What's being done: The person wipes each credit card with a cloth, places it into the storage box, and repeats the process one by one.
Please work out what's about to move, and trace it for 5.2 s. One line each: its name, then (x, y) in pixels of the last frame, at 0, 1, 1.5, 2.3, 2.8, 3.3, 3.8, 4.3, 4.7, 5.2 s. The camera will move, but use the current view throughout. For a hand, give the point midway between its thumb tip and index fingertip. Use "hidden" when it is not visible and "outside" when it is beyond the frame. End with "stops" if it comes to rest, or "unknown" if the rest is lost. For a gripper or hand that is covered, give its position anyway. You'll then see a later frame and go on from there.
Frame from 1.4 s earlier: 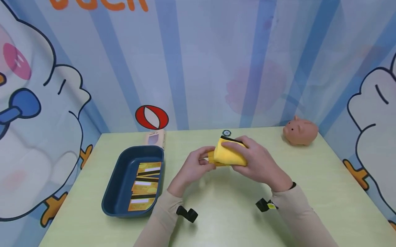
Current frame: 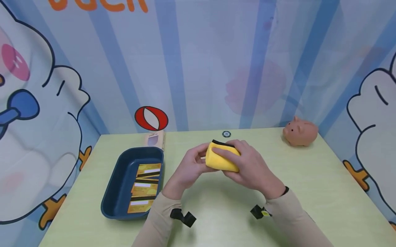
folded yellow cloth with black edge: (223, 156) (233, 151) (237, 149) (240, 147) (239, 146) (237, 148) (236, 149) (230, 153) (226, 158) (225, 158)
left hand: (217, 152) (205, 144) (201, 143) (204, 145) (206, 148) (208, 151) (212, 154) (215, 152) (218, 154) (217, 153)
right hand: (216, 157) (226, 151) (230, 149) (232, 147) (232, 147) (230, 149) (228, 149) (223, 154) (219, 158) (218, 159)

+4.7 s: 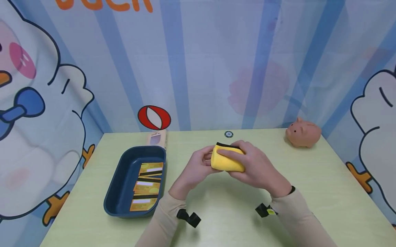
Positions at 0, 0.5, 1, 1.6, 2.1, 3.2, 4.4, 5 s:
folded yellow cloth with black edge: (228, 158) (227, 158) (225, 158) (227, 155) (230, 154) (233, 153) (251, 147) hidden
gold credit card with black stripe: hidden hidden hidden hidden (212, 154) (206, 154) (156, 165) hidden
left hand: (221, 154) (220, 153) (219, 153) (217, 150) (217, 150) (201, 149) (153, 157) unknown
right hand: (222, 158) (221, 159) (217, 159) (220, 156) (222, 155) (225, 154) (242, 148) unknown

